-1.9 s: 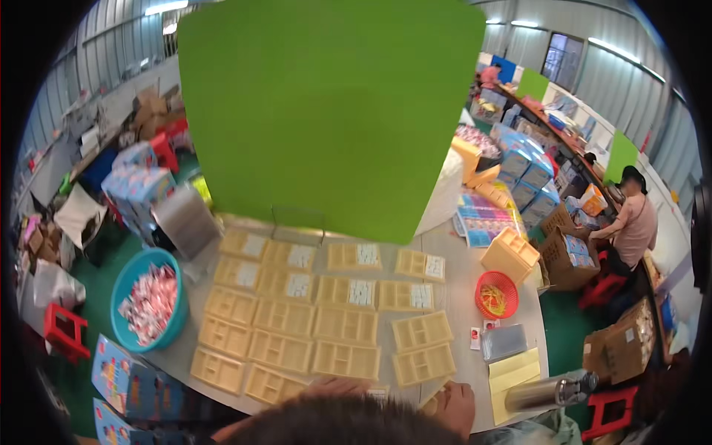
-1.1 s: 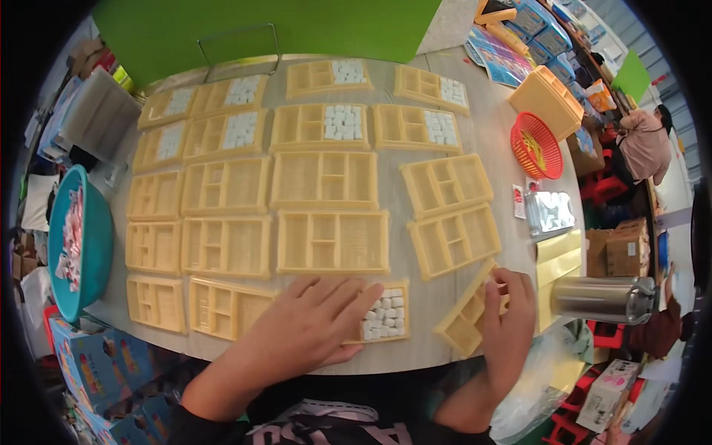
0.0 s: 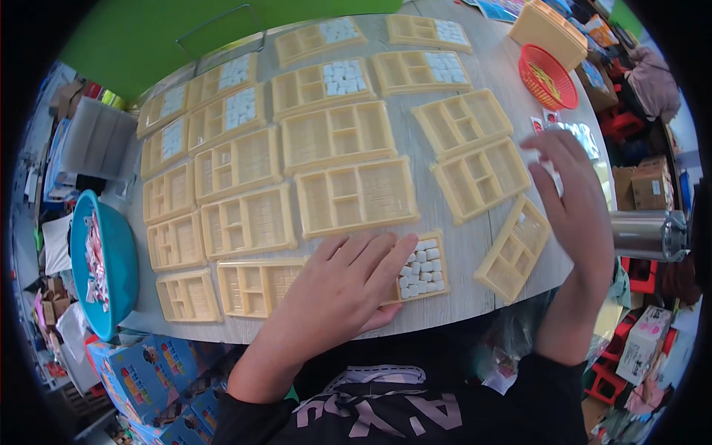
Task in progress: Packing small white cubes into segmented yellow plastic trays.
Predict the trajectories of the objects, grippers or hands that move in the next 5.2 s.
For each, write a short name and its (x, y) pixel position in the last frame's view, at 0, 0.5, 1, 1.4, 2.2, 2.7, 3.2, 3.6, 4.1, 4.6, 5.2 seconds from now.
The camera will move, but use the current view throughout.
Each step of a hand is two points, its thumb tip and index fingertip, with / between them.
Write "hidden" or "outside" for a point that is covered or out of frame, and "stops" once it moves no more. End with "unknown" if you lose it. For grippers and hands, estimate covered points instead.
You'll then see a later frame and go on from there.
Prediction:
yellow segmented plastic tray: (392, 273) (392, 271) (397, 267) (393, 203) (442, 124) stops
yellow segmented plastic tray: (463, 122) (463, 122) (468, 114) (542, 87) (415, 297) (403, 284) (396, 285) (396, 282) (402, 281) stops
left hand: (392, 303)/(406, 237) (392, 303)/(403, 238) (390, 301)/(400, 230) (395, 244)/(403, 170) (454, 140)/(454, 90) (380, 253)/(378, 198) (370, 316)/(369, 284) (386, 320)/(373, 277) (388, 316)/(371, 270) stops
right hand: (538, 165)/(533, 146) (519, 136)/(512, 124) (522, 130)/(526, 124) (577, 151)/(583, 145) (474, 323)/(475, 314) (477, 313)/(479, 297) (580, 323)/(578, 327) (555, 315)/(555, 308) (543, 309)/(544, 302) (546, 282)/(547, 276) (559, 317)/(561, 309)

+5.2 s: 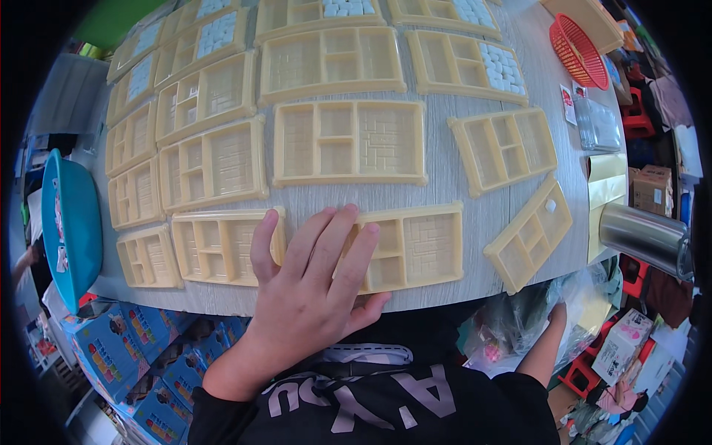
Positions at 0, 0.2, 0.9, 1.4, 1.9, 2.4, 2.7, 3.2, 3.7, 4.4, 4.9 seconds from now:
handful of small white cubes: hidden hidden hidden (578, 314) (453, 279) (440, 264) (440, 253) (432, 248) (427, 251) (433, 249) (435, 247)
right hand: (547, 300)/(550, 292) (551, 302)/(554, 295) (545, 308)/(548, 303) (568, 308)/(571, 313) (433, 279)/(447, 262) (414, 277)/(430, 234) (410, 271)/(447, 240) (419, 237)/(453, 243) (425, 215)/(446, 228) (435, 211)/(451, 220) (618, 176)/(598, 188)

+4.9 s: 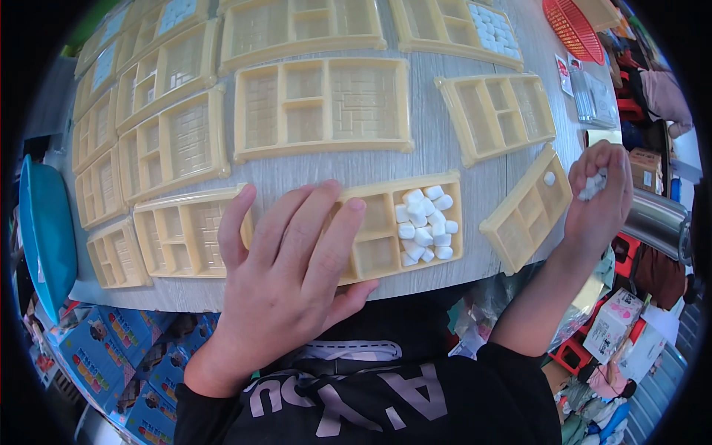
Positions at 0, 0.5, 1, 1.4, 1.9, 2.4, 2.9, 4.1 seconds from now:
right hand: (621, 153)/(600, 165) (608, 153)/(587, 151) (611, 172)/(595, 167) (454, 254)/(469, 236) (451, 263)/(462, 250) (457, 257)/(464, 241) (431, 277)/(431, 262) (454, 260)/(459, 240)

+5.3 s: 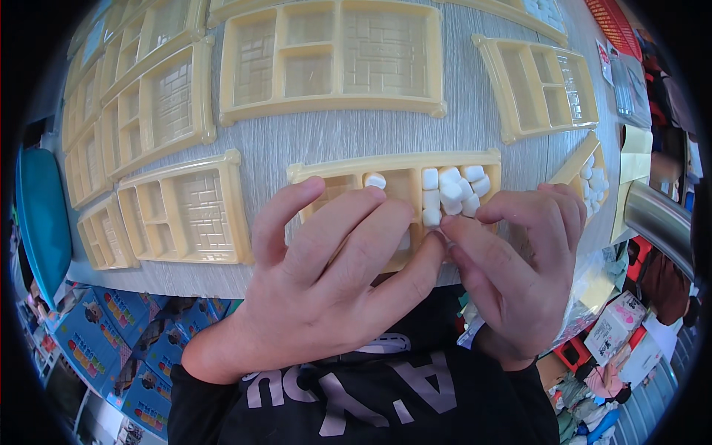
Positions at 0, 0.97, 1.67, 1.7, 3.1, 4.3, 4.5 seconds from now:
left hand: (387, 259)/(419, 246) (400, 266)/(421, 229) (411, 266)/(422, 206) (410, 265)/(421, 207) (406, 266)/(432, 204) (408, 308)/(355, 183) (373, 327)/(234, 173)
right hand: (457, 253)/(462, 226) (499, 231)/(516, 221) (494, 205)/(501, 191) (493, 205)/(499, 190) (491, 199)/(482, 172) (476, 216)/(470, 186) (420, 219)/(417, 189)

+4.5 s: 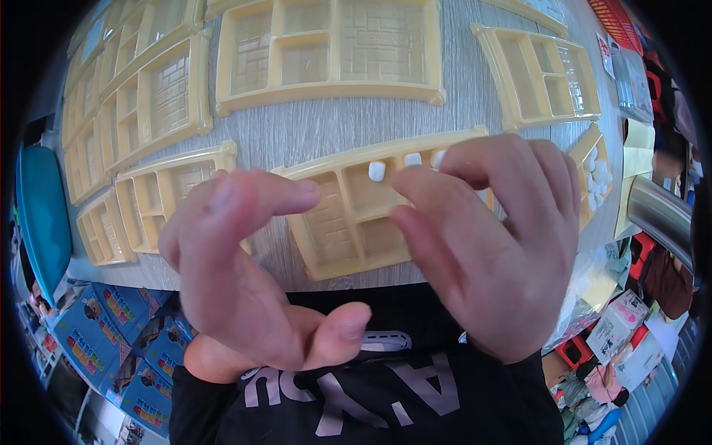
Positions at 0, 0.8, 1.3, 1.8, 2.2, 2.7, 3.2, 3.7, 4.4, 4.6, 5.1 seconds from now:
yellow segmented plastic tray: (392, 204) (408, 205) (405, 206) (405, 206) (401, 204) (401, 204) (401, 204) (390, 204) (398, 206) stops
handful of small white cubes: hidden hidden hidden (467, 209) (456, 206) (463, 203) (457, 203) (449, 206) (454, 205) (458, 205) (449, 205)
single small white cube: (377, 171) hidden hidden hidden (448, 166) stops
left hand: (371, 322)/(223, 157) (358, 219)/(353, 141) (358, 222)/(358, 144) (442, 261)/(434, 183) (425, 256)/(417, 176) (411, 256)/(431, 177) (403, 255)/(422, 179) (399, 251)/(414, 184) (398, 255)/(419, 181) (403, 256)/(425, 182) (406, 259)/(422, 181)
right hand: (420, 211)/(416, 179) (415, 195)/(419, 173) (434, 197)/(446, 172) (483, 172)/(486, 148) (463, 179)/(468, 155) (490, 176)/(497, 156) (496, 180)/(500, 161) (477, 167)/(489, 156) (477, 182)/(490, 154) (489, 201)/(503, 169) (470, 202)/(474, 169)

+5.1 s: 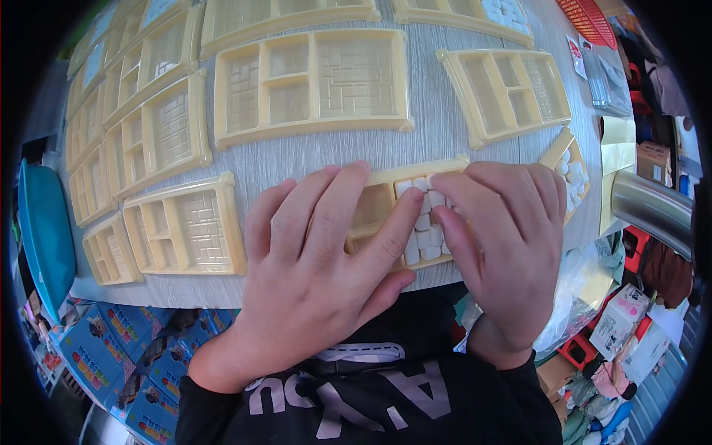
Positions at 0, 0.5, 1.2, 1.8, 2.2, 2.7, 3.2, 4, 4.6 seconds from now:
yellow segmented plastic tray: (383, 220) (383, 220) (383, 220) (383, 220) (383, 220) (383, 220) (382, 224) (226, 179) (128, 108)
yellow segmented plastic tray: (288, 10) (288, 10) (288, 10) (288, 10) (288, 10) (288, 10) (288, 10) (288, 10) (302, 0)
handful of small white cubes: (427, 219) (425, 219) (429, 219) (426, 220) (427, 220) (424, 222) (424, 221) (267, 150) (140, 82)
left hand: (392, 271)/(402, 199) (392, 270)/(402, 195) (393, 272)/(401, 190) (389, 270)/(402, 190) (391, 270)/(408, 195) (389, 272)/(404, 199) (393, 269)/(397, 182) (270, 265)/(168, 130) (134, 162)/(92, 93)
right hand: (447, 215)/(447, 185) (445, 213)/(443, 186) (457, 214)/(452, 180) (460, 217)/(450, 181) (456, 219)/(453, 193) (448, 215)/(446, 188) (457, 212)/(451, 184) outside (365, 5)/(382, 5)

